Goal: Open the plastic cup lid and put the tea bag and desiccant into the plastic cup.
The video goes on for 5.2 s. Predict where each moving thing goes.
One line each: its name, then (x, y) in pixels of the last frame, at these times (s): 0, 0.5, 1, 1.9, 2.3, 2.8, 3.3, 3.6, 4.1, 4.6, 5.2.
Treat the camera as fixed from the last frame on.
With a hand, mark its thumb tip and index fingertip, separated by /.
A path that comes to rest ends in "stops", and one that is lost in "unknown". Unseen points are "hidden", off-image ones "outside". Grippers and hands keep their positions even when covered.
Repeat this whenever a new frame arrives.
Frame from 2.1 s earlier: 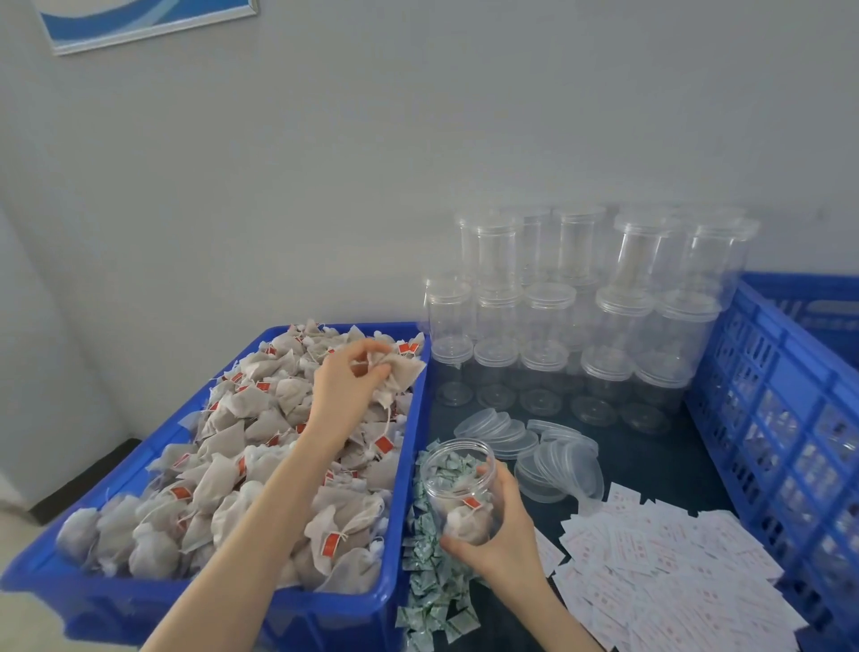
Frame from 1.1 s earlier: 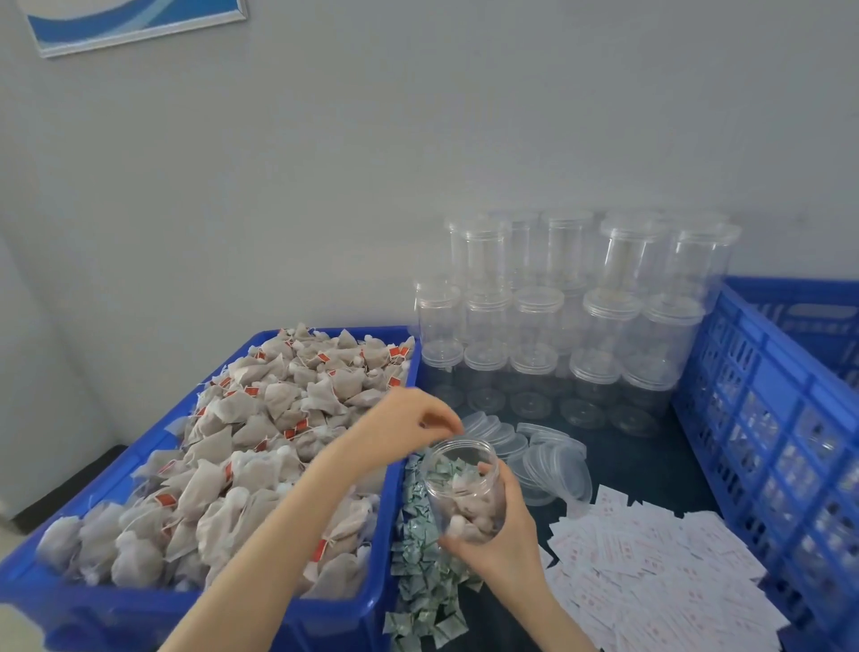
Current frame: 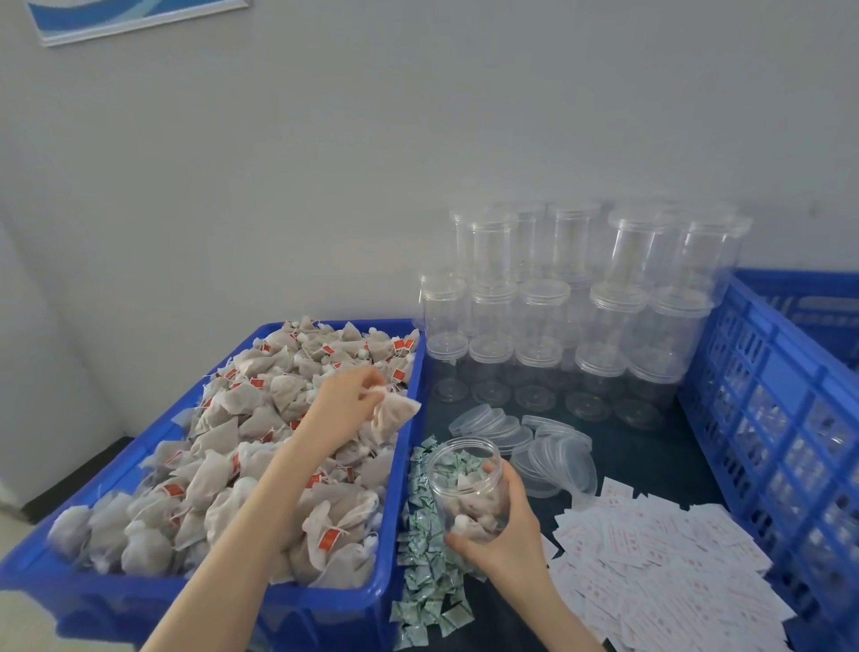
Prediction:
clear plastic cup: (468, 492) (481, 483) (508, 490) (543, 556) (544, 556) (547, 565) (546, 563) (562, 557) (632, 504) (679, 497) (700, 501)
white tea bag: (391, 414) (480, 472) (508, 503) (540, 556) (541, 555) hidden hidden hidden hidden hidden hidden
green desiccant packet: hidden hidden hidden hidden (494, 539) (554, 553) (548, 554) (565, 544) (636, 499) (679, 489) (701, 495)
white printed packet: hidden hidden hidden hidden hidden hidden hidden hidden hidden (602, 541) (606, 514)
left hand: (380, 387)/(385, 383) (481, 445)/(490, 443) (520, 495)/(517, 494) (486, 542)/(494, 555) (483, 532)/(502, 528) (558, 535)/(568, 532) (561, 523)/(568, 519) (543, 468)/(554, 466) (595, 528)/(592, 527) (611, 539)/(605, 531) (591, 512)/(592, 521)
right hand: (439, 537)/(483, 457) (450, 524)/(484, 452) (480, 532)/(509, 455) (507, 614)/(549, 529) (505, 606)/(556, 531) (502, 609)/(553, 524) (506, 605)/(558, 529) (513, 602)/(574, 524) (580, 540)/(648, 476) (620, 530)/(704, 470) (641, 535)/(729, 477)

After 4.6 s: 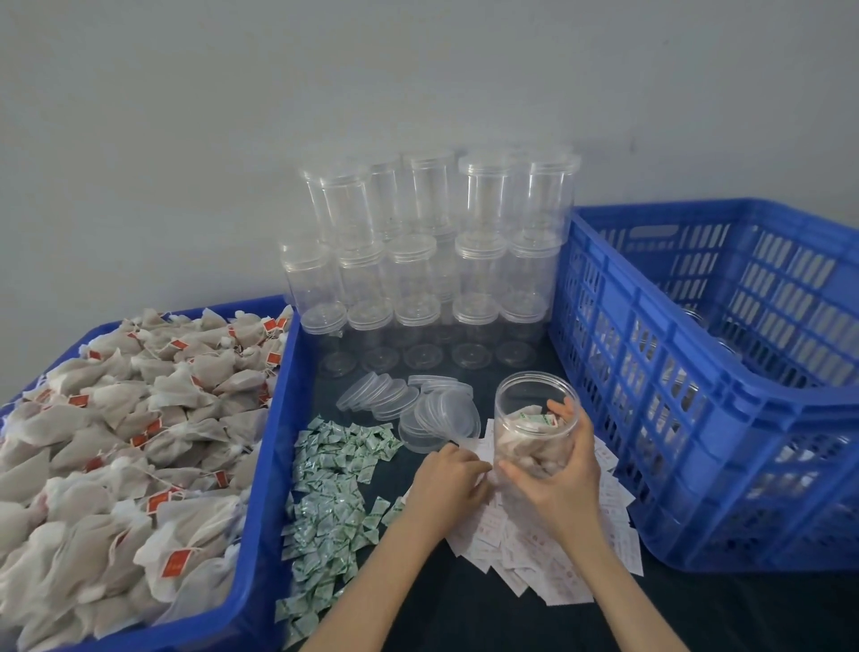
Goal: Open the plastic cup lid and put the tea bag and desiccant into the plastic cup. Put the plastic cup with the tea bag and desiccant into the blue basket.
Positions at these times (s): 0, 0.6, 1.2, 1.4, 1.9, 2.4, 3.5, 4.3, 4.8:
clear plastic cup: (536, 426) (554, 426) (517, 440) (516, 438) (500, 420) (506, 393) (694, 173) (685, 288) (693, 306)
green desiccant packet: (536, 419) (553, 420) hidden hidden hidden hidden hidden hidden hidden
white printed packet: (485, 480) (481, 455) (507, 430) (513, 434) (497, 405) hidden hidden hidden hidden
left hand: (491, 476)/(487, 469) (469, 457)/(469, 465) (458, 438)/(480, 428) (449, 443)/(489, 425) (514, 427)/(461, 347) (535, 393)/(452, 311) (525, 371)/(556, 368) (517, 358)/(532, 361) (499, 358)/(526, 346)
right hand: (492, 468)/(553, 397) (511, 467)/(572, 399) (484, 488)/(528, 406) (482, 486)/(525, 405) (483, 449)/(508, 373) (464, 382)/(490, 323) (675, 141)/(716, 160) (666, 267)/(700, 258) (661, 277)/(685, 274)

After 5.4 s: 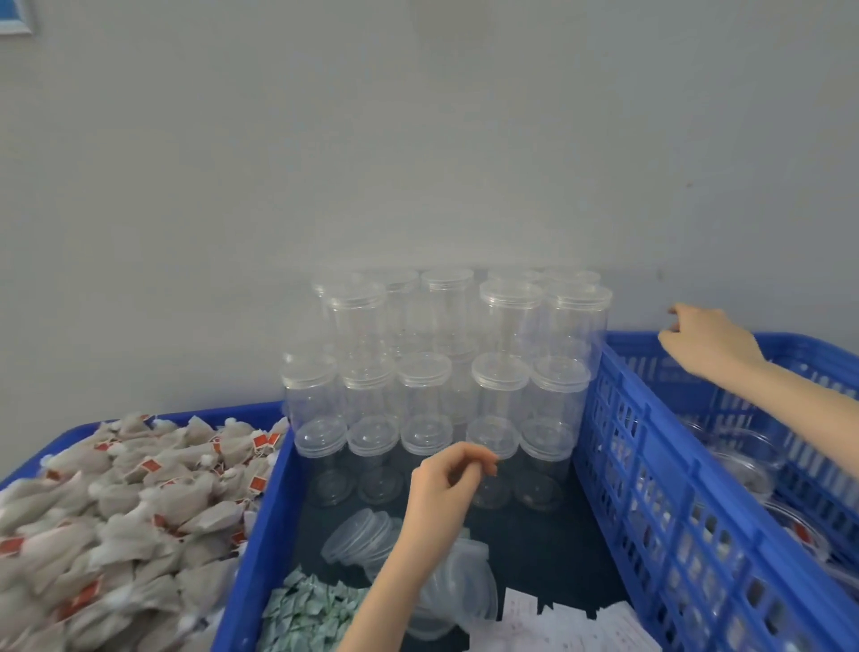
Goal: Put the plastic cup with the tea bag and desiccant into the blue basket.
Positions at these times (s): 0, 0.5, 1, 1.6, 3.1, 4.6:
clear plastic cup: (574, 332) (574, 332) (574, 331) (576, 330) (418, 586) (424, 594)
clear plastic lid: (581, 294) (581, 294) (583, 295) (585, 293) (419, 504) (423, 545)
left hand: (475, 468)/(502, 467) (449, 456)/(471, 443) (443, 474)/(464, 463) (446, 481)/(466, 472) (452, 523)/(409, 444) (458, 581)/(435, 467)
right hand: (672, 332)/(673, 312) (590, 318)/(643, 286) (549, 332)/(623, 293) (563, 335)/(604, 306) (387, 588)/(381, 498) (381, 611)/(428, 508)

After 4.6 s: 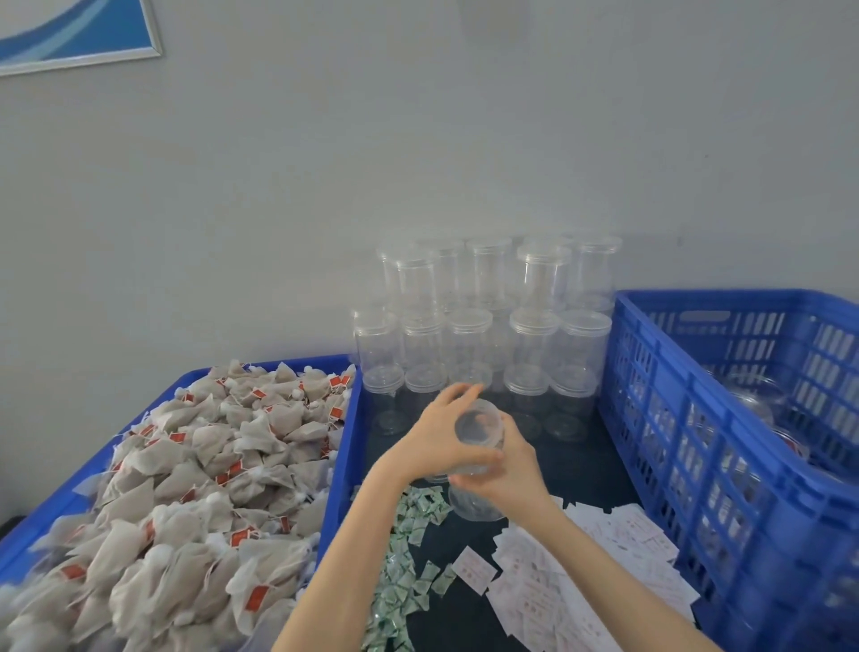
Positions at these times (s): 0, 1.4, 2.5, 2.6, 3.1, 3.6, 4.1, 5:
clear plastic cup: (476, 467) (483, 487) (487, 491) (487, 492) (501, 476) (493, 468) stops
clear plastic lid: (478, 423) (482, 452) (485, 459) (486, 458) (500, 442) (496, 438) (498, 423) (435, 398)
left hand: (503, 450)/(484, 380) (511, 459)/(481, 410) (510, 476)/(467, 425) (515, 473)/(465, 420) (529, 444)/(472, 424) (517, 461)/(483, 415) (515, 447)/(479, 397) (457, 404)/(410, 395)
right hand: (446, 476)/(478, 413) (449, 506)/(478, 442) (453, 510)/(489, 452) (452, 508)/(485, 452) (467, 486)/(504, 443) (466, 480)/(509, 431) (475, 465)/(513, 417) (467, 470)/(516, 419)

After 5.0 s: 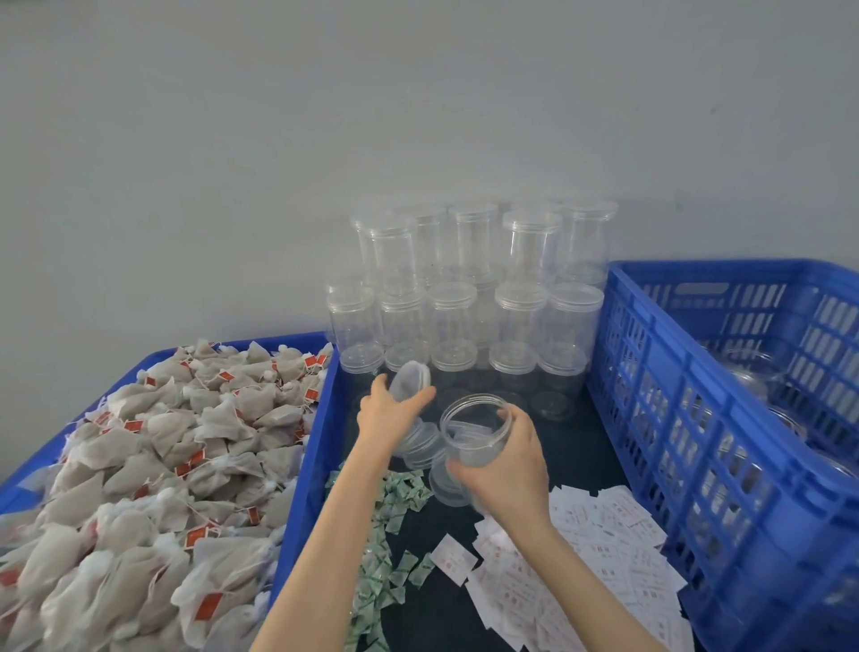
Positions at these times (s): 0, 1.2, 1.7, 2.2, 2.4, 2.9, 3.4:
clear plastic cup: (476, 449) (443, 471) (406, 488) (381, 502) (377, 504) (362, 500) (359, 508)
clear plastic lid: (409, 383) (380, 429) (367, 435) stops
left hand: (436, 387)/(387, 377) (389, 401)/(379, 394) (294, 408)/(289, 392) (298, 492)/(302, 485) (307, 483)/(305, 470) (269, 488)/(282, 479) (259, 456)/(272, 450)
right hand: (445, 458)/(499, 403) (407, 487)/(452, 418) (367, 518)/(416, 432) (341, 539)/(382, 454) (342, 543)/(383, 457) (320, 535)/(369, 448) (317, 549)/(366, 455)

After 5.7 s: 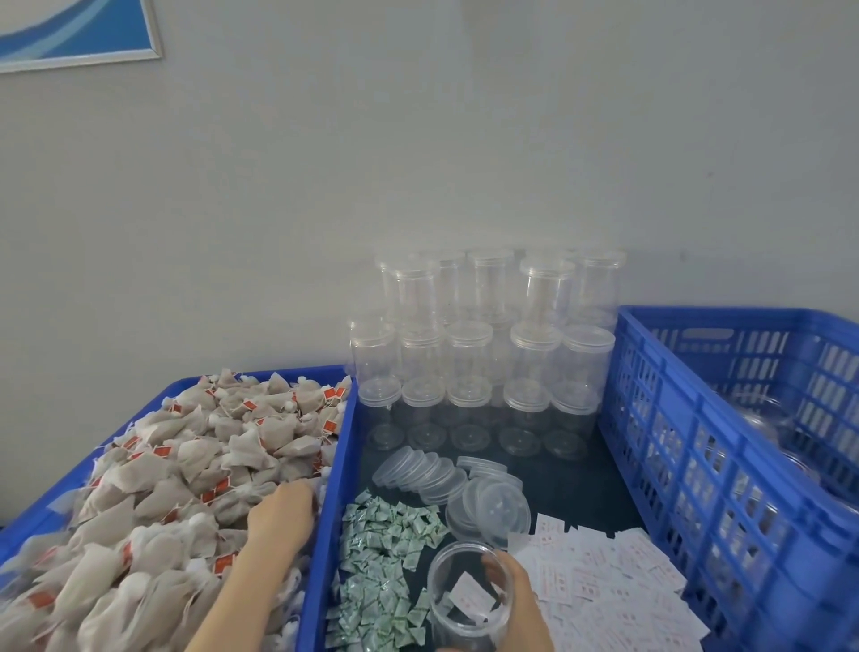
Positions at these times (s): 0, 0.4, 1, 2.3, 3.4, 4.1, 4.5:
clear plastic cup: hidden hidden (434, 524) (427, 538) (423, 553) (422, 569) (424, 582)
white tea bag: hidden (313, 491) (324, 427) (427, 575) (426, 598) (427, 616) (428, 628)
white tea bag: hidden hidden hidden (304, 492) (420, 550) (419, 568) (422, 582)
left hand: (297, 499)/(310, 499) (302, 501)/(313, 502) (302, 406)/(312, 407) (309, 504)/(315, 495) (399, 487)/(413, 480) (297, 534)/(303, 533) (307, 513)/(311, 507)

